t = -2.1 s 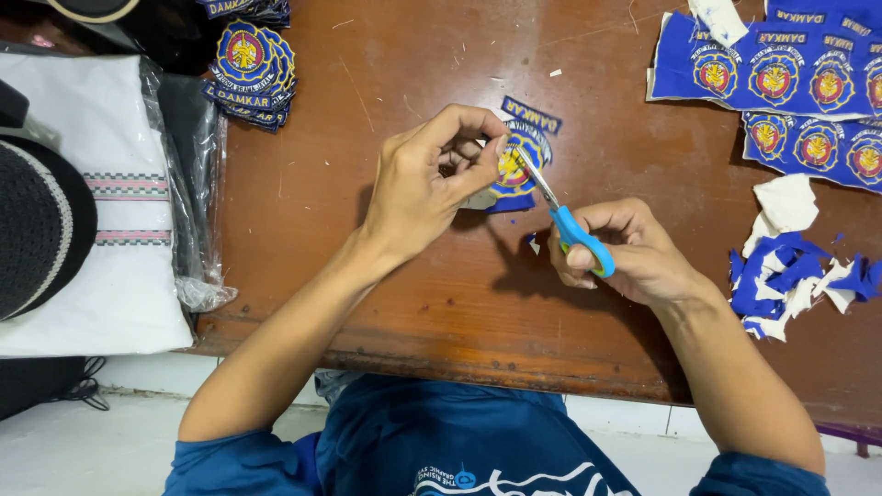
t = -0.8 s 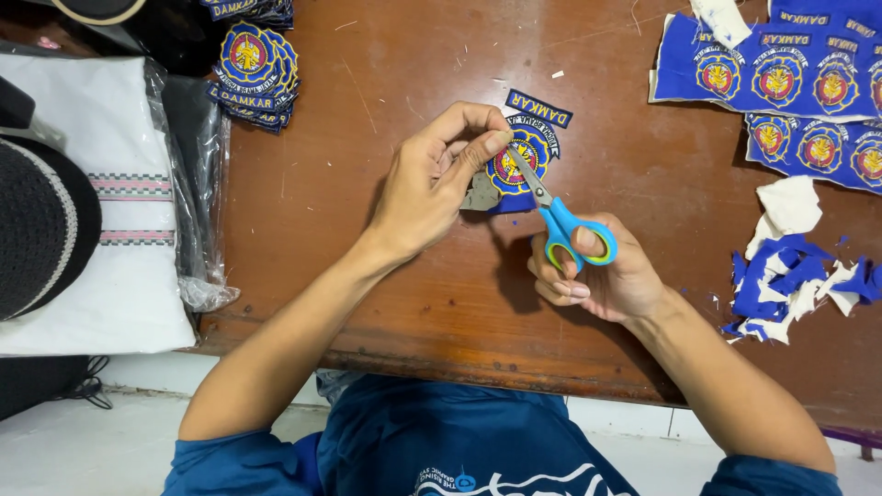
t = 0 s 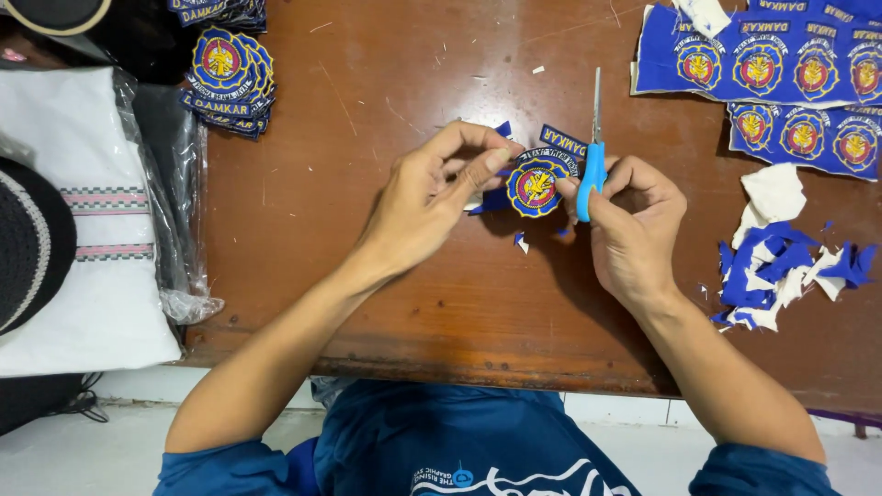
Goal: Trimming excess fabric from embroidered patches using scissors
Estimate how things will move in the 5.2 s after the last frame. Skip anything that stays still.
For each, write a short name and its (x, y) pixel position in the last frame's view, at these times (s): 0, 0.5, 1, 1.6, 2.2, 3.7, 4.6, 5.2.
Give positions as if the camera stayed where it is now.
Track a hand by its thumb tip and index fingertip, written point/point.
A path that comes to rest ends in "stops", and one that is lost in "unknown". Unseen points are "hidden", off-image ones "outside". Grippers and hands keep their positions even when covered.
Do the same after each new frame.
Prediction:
blue-handled scissors: (595, 152) (604, 149) (589, 153) (583, 165) (541, 198) (552, 221) (540, 218) (546, 206)
embroidered DAMKAR patch: (542, 175) (548, 172) (524, 172) (497, 143) (487, 146) (486, 161) (486, 156) (491, 154)
left hand: (504, 155)/(512, 149) (471, 175)/(483, 151) (512, 171)/(509, 146) (481, 153)/(478, 125) (477, 153)/(477, 127) (490, 171)/(485, 136) (489, 164)/(474, 121) (485, 162)/(477, 124)
right hand: (557, 182)/(593, 213) (560, 179)/(599, 209) (546, 193)/(570, 211) (564, 214)/(582, 207) (521, 240)/(573, 225) (581, 268)/(559, 269) (561, 266)/(530, 257) (553, 255)/(525, 241)

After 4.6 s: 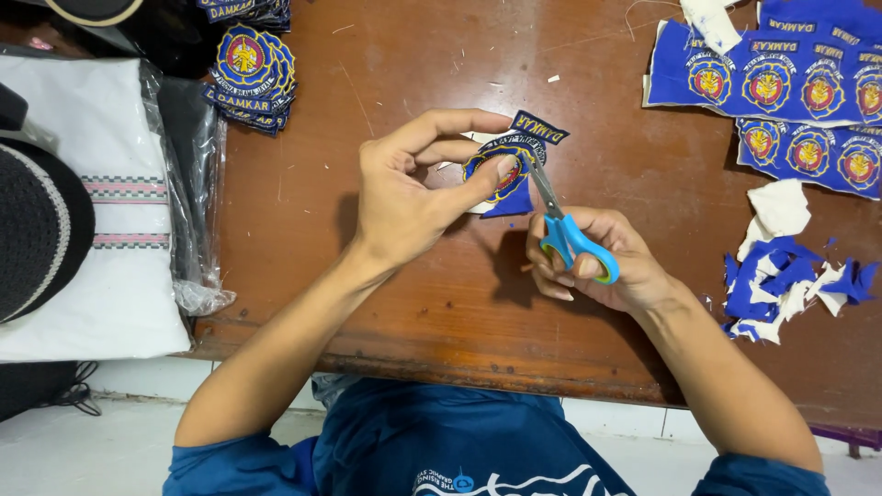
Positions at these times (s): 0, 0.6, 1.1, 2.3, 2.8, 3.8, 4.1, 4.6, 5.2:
right hand: (579, 269)/(545, 260) (571, 258)/(541, 244) (579, 275)/(543, 257) (580, 268)/(537, 251) (579, 267)/(548, 261) (568, 270)/(544, 263) (555, 269)/(531, 241) (563, 267)/(552, 259) (565, 266)/(551, 260)

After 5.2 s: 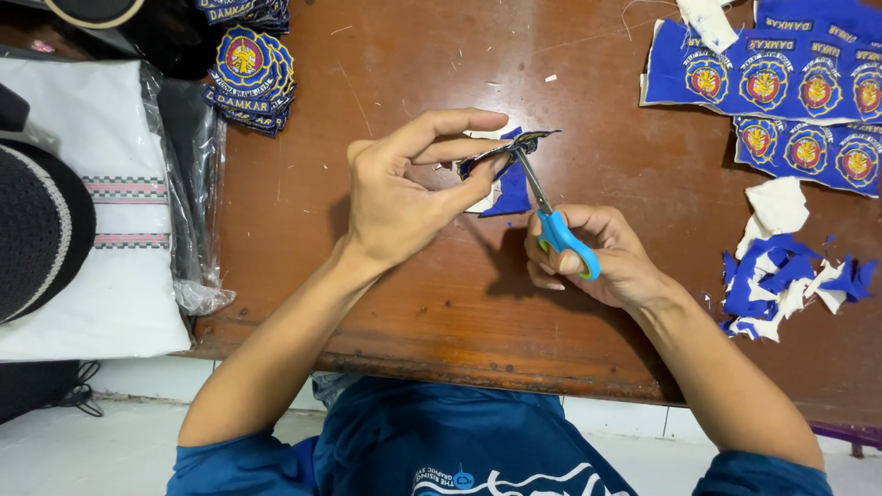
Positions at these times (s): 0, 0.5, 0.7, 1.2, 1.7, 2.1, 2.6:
embroidered DAMKAR patch: (507, 150) (508, 158) (512, 161) (511, 168) (507, 164) (512, 159) (510, 172)
left hand: (503, 160)/(496, 121) (507, 166)/(498, 124) (512, 171)/(510, 146) (508, 170)/(509, 164) (504, 168)/(501, 151) (507, 166)/(501, 154) (505, 172)/(501, 164)
right hand: (561, 264)/(547, 258) (547, 266)/(539, 249) (544, 268)/(549, 250) (532, 271)/(551, 247) (556, 279)/(521, 245) (559, 278)/(544, 261) (537, 275)/(550, 252)

